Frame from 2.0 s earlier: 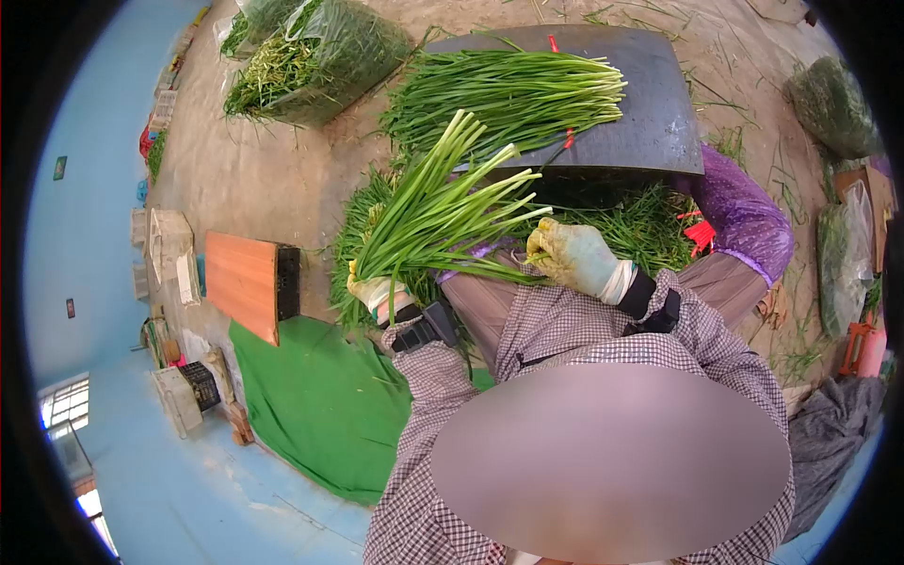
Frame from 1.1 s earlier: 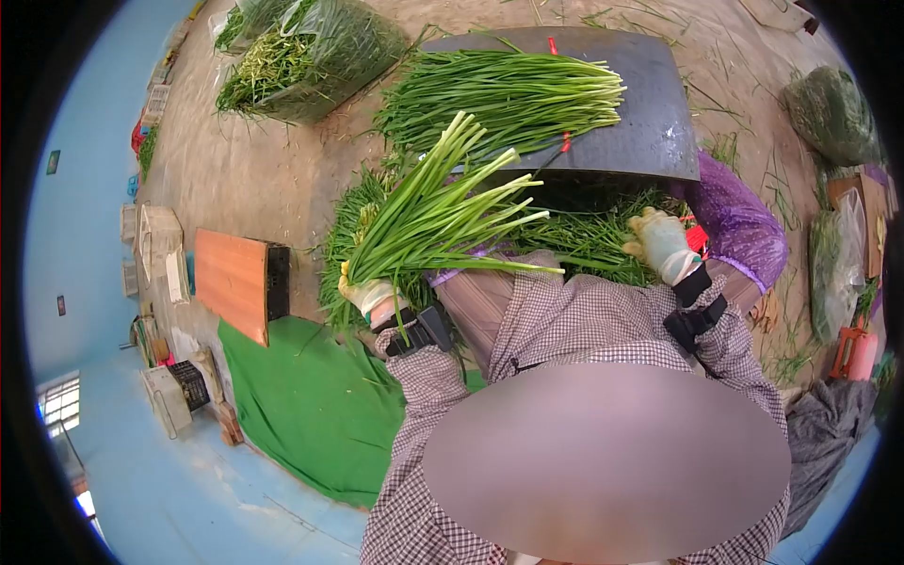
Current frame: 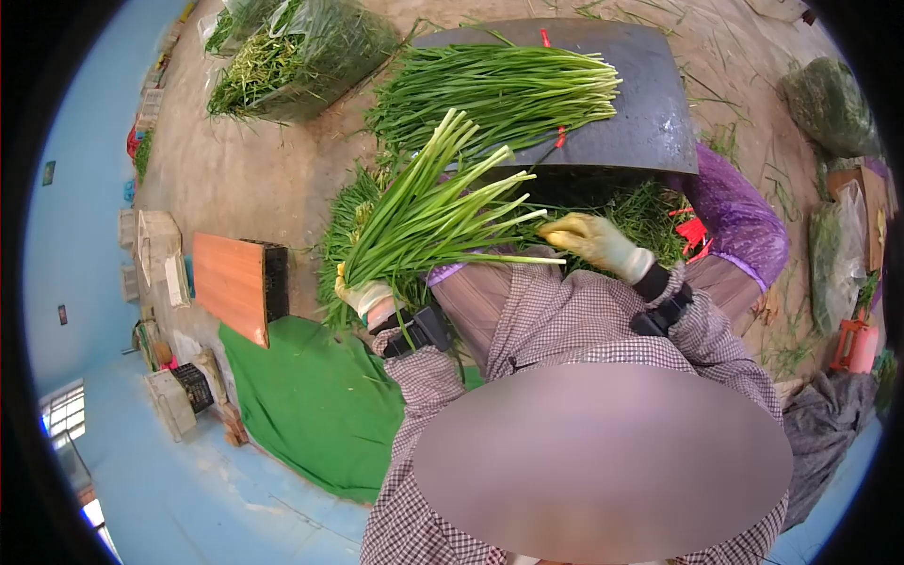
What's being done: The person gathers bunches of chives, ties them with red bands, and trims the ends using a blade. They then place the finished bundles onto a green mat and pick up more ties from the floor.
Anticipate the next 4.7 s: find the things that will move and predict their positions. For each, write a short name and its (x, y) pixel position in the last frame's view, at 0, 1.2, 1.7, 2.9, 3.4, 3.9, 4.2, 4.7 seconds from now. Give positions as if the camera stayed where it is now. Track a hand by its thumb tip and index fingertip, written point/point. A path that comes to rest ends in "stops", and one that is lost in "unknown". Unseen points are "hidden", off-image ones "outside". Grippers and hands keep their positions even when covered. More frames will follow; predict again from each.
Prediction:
right hand: (555, 242)/(548, 231) (515, 242)/(517, 236) (512, 264)/(510, 245) (505, 214)/(503, 208) (519, 218)/(515, 197) (541, 218)/(546, 215) (620, 231)/(629, 215) (584, 216)/(584, 213)

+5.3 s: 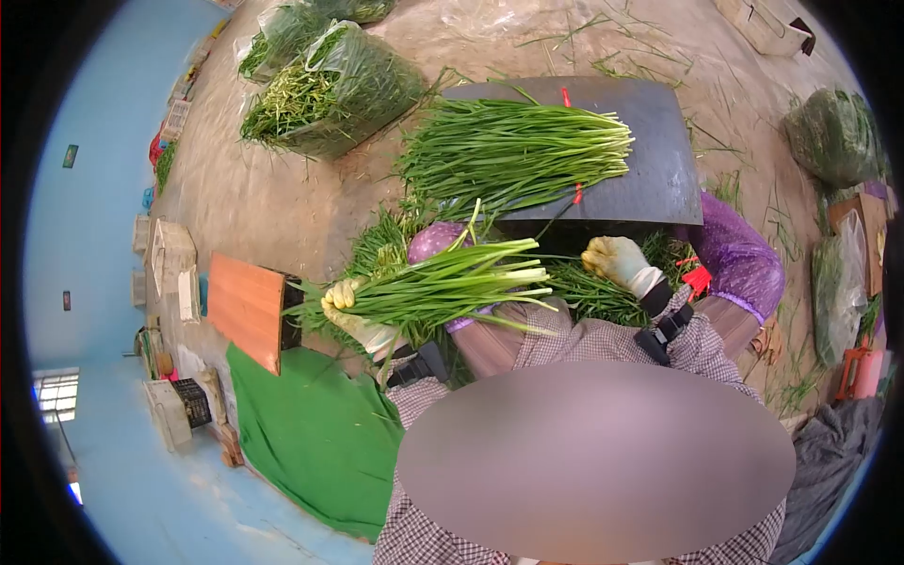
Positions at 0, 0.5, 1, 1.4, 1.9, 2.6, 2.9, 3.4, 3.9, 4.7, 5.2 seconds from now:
small bunch of green chives: (421, 291) (423, 295) (417, 305) (416, 312) (421, 319) (399, 321) (404, 312) (416, 316) (426, 312) (460, 258) (499, 206)
left hand: (327, 294)/(338, 307) (311, 287)/(330, 299) (313, 302)/(331, 315) (303, 317)/(324, 328) (300, 325)/(324, 337) (283, 321)/(307, 334) (290, 314)/(307, 333) (292, 314)/(307, 336) (292, 310)/(297, 333) (302, 205)/(320, 231) (392, 130)/(412, 141)
right hand: (582, 258)/(591, 266) (486, 238)/(481, 248) (595, 195)/(586, 195) (658, 267)/(671, 260) (531, 261)/(523, 257) (597, 242)/(604, 247) (625, 276)/(625, 268) (631, 232)/(638, 231) (596, 282)/(593, 275) (595, 200)/(535, 188) (617, 259)/(570, 275)

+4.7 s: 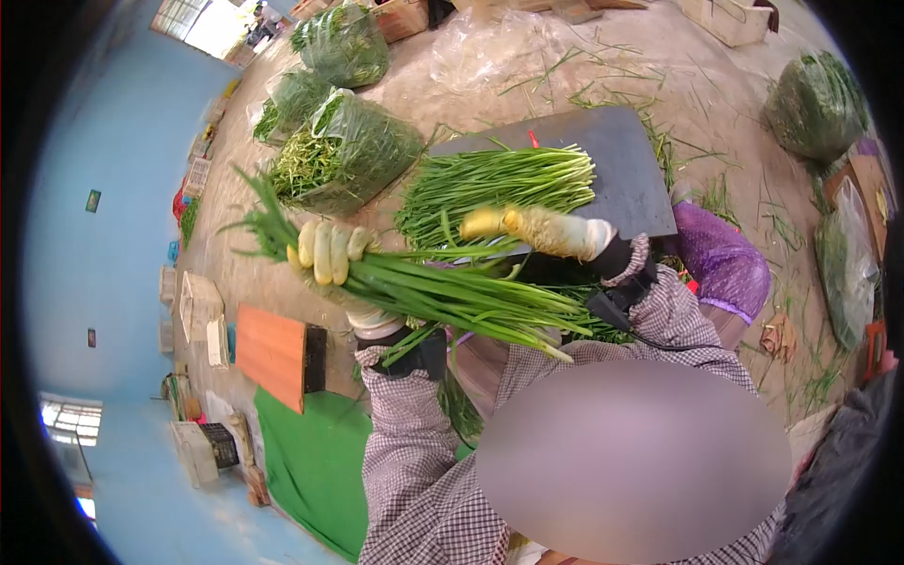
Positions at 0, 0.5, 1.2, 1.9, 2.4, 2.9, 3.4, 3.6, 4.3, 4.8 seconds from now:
small bunch of green chives: (403, 282) (452, 245) (701, 204) (603, 191) (599, 205) (600, 196) (602, 206) (601, 206) (598, 198) (604, 210)
left hand: (294, 251)/(307, 268) (364, 195)/(380, 201) (427, 210)/(441, 199) (619, 254)/(630, 254) (603, 256)/(621, 255) (601, 251)/(629, 258) (599, 258)/(621, 256) (599, 258)/(622, 257) (601, 261)/(610, 258) (602, 251)/(624, 251)
right hand: (510, 226)/(473, 226) (565, 276)/(531, 297) (772, 239)/(762, 215) (607, 289)/(629, 252) (624, 254)/(638, 253) (610, 277)/(615, 272) (633, 228)/(634, 234) (659, 212)/(657, 221) (667, 244)/(663, 245) (725, 222)/(721, 220)

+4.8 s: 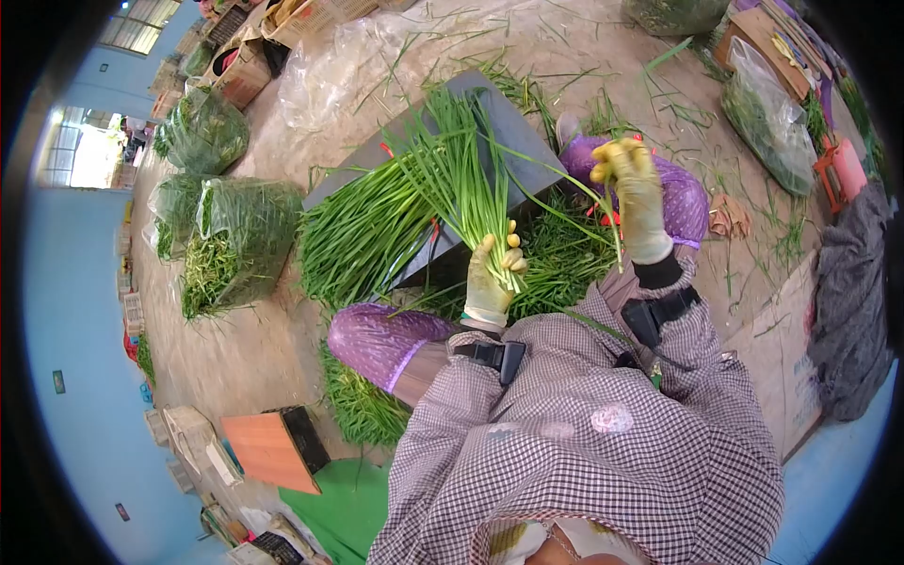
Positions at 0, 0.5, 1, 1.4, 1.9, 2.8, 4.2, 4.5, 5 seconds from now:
small bunch of green chives: (472, 195) (464, 189) (461, 186) (512, 165) (476, 165) (481, 179) (484, 185) stops
left hand: (487, 237)/(512, 225) (491, 239)/(505, 220) (489, 241)/(506, 222) (518, 254)/(494, 233) (501, 242)/(514, 232) (498, 245)/(508, 241) (514, 248)/(521, 242) (515, 249)/(523, 242) (507, 247)/(519, 244)
right hand: (604, 149)/(600, 148) (568, 264)/(557, 262) (610, 174)/(598, 168) (497, 216)/(491, 216) (509, 152)/(520, 140) (513, 219)/(517, 220) (529, 221)/(529, 222) (535, 214)/(537, 216) (609, 173)/(603, 175)

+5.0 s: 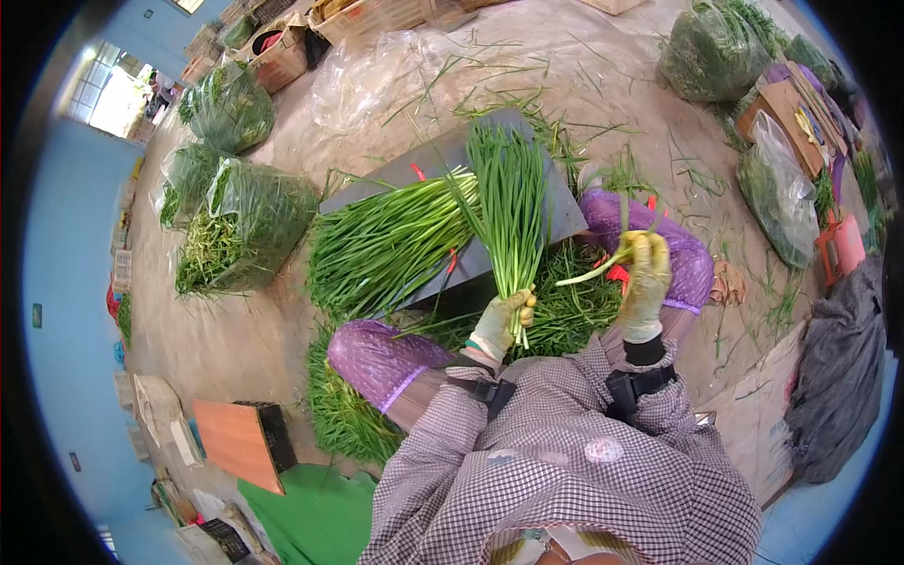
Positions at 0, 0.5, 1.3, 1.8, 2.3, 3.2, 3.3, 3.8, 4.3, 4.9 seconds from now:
small bunch of green chives: (511, 229) (561, 231) (529, 123) (296, 326) (299, 341) (295, 344) (294, 344) (294, 344) (292, 341) (308, 321)
left hand: (523, 290)/(534, 289) (563, 321)/(571, 321) (532, 227)/(489, 176) (297, 320)/(302, 304) (288, 342)/(292, 322) (289, 340)/(291, 320) (289, 341)/(291, 320) (289, 340)/(291, 320) (292, 332)/(295, 312) (323, 308)/(324, 291)
right hand: (636, 239)/(630, 240) (587, 250)/(525, 230) (486, 202)/(484, 172) (427, 207)/(424, 203) (417, 178)/(417, 179) (428, 206)/(418, 208) (429, 207)/(421, 209) (403, 180)/(401, 178) (418, 275)/(412, 267) (412, 288)/(415, 283)

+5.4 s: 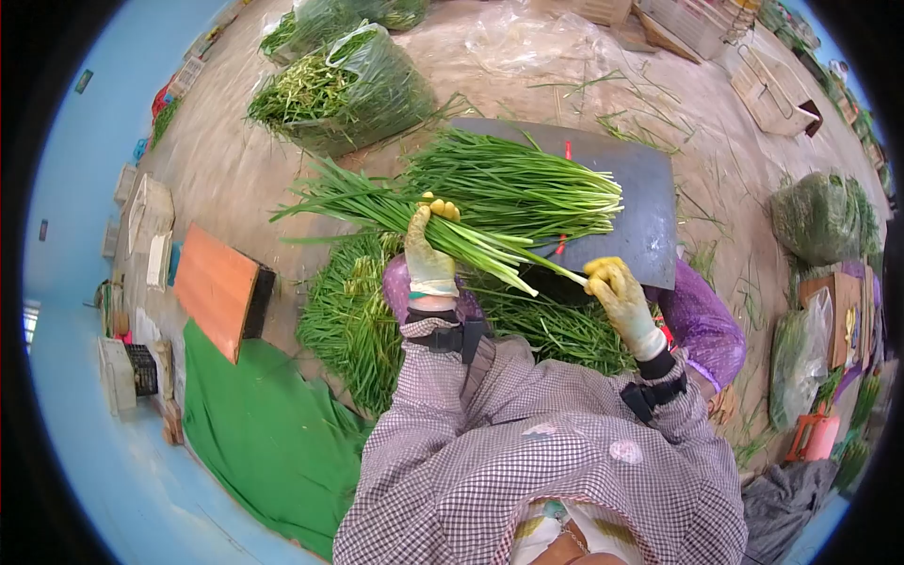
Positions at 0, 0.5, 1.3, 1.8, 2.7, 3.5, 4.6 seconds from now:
small bunch of green chives: (410, 218) (408, 214) (462, 215) (467, 226) (481, 231) (521, 239) (523, 244)
left hand: (422, 211)/(426, 198) (425, 200)/(429, 191) (485, 212)/(496, 205) (499, 221)/(500, 224) (514, 232)/(516, 221) (548, 274)/(559, 263) (540, 263)/(552, 258)
right hand: (595, 284)/(597, 289) (602, 263)/(619, 229) (533, 281)/(534, 250) (540, 271)/(546, 265) (541, 306)/(557, 241) (736, 176)/(715, 166) (557, 227)/(561, 229)

